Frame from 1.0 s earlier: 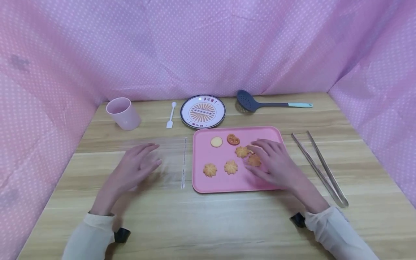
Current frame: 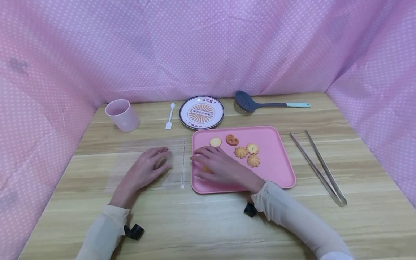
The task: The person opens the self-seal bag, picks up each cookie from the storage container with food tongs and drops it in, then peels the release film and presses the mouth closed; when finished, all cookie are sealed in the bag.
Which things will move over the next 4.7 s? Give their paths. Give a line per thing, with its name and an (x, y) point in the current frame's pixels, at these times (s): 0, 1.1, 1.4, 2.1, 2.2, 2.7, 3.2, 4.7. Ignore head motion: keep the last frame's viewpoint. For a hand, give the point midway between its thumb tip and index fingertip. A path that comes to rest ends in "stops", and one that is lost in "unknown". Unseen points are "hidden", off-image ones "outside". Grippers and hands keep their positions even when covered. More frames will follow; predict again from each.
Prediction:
left hand: (169, 161) (171, 161) (170, 161) (160, 155) (159, 154) (159, 154) (157, 153) (155, 153)
right hand: (191, 168) (178, 173) (178, 174) (177, 174) (177, 173) (189, 165) (228, 158) (322, 165)

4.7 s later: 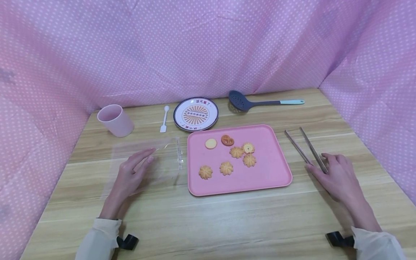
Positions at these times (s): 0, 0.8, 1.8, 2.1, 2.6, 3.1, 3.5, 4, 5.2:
metal food tongs: (315, 164) (315, 163) (307, 154) (294, 152) (270, 149) (253, 150) (246, 151) (241, 152) (240, 152)
right hand: (317, 161) (317, 161) (310, 156) (298, 154) (277, 154) (258, 155) (250, 155) (243, 155) (243, 155)

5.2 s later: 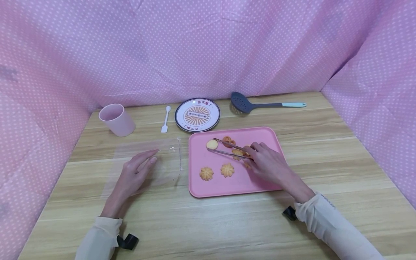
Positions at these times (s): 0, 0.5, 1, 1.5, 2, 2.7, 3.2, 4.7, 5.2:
metal food tongs: (242, 154) (241, 154) (236, 154) (226, 156) (216, 160) (201, 165) (192, 166) (206, 162) (225, 158)
plain round pale cookie: (212, 145) (211, 145) (206, 146) (195, 148) (183, 154) (168, 162) (159, 163) (153, 167) (153, 167)
right hand: (244, 157) (244, 157) (241, 157) (230, 159) (218, 163) (203, 168) (193, 168) (207, 165) (228, 161)

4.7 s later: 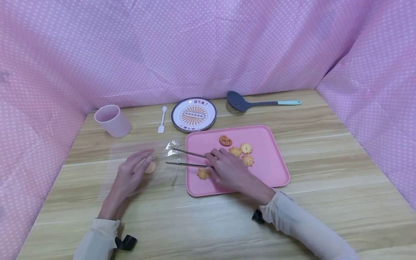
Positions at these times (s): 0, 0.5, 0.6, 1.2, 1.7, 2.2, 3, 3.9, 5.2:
metal food tongs: (202, 161) (221, 157) (225, 156) (247, 153) (252, 154) (252, 154) (252, 154) (246, 155) (222, 159)
brown pretzel-shaped cookie: (225, 140) (225, 140) (225, 140) (225, 140) (225, 140) (225, 140) (224, 141) (217, 142) (192, 150)
right hand: (203, 164) (224, 160) (228, 159) (251, 158) (255, 160) (255, 160) (256, 160) (251, 160) (227, 164)

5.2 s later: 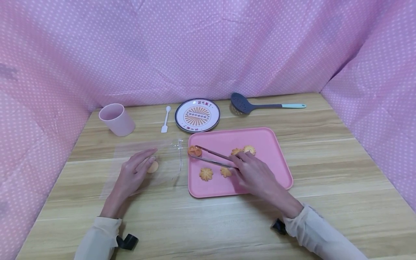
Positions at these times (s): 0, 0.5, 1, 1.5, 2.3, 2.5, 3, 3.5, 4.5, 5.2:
metal food tongs: (226, 161) (214, 163) (202, 166) (194, 167) (194, 167) (197, 166) (211, 163) (227, 161) (241, 175) (240, 176)
brown pretzel-shaped cookie: (195, 151) (182, 155) (170, 159) (161, 161) stops
right hand: (230, 166) (217, 167) (203, 169) (193, 170) (192, 170) (197, 169) (212, 166) (229, 164) (245, 177) (244, 179)

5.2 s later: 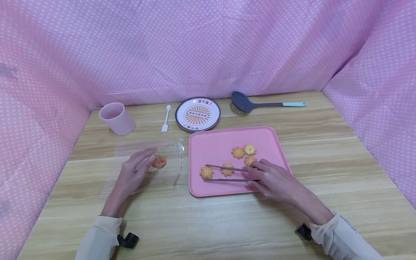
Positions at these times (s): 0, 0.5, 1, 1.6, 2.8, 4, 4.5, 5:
metal food tongs: (240, 176) (240, 174) (238, 170) (226, 165) (199, 163) (187, 168) (194, 168) (203, 166)
flower-shaped butter cookie: (207, 173) (207, 172) (204, 168) (193, 162) (165, 161) (154, 167) (153, 173) (153, 173)
right hand: (245, 178) (245, 177) (243, 174) (232, 167) (202, 166) (189, 170) (194, 170) (203, 169)

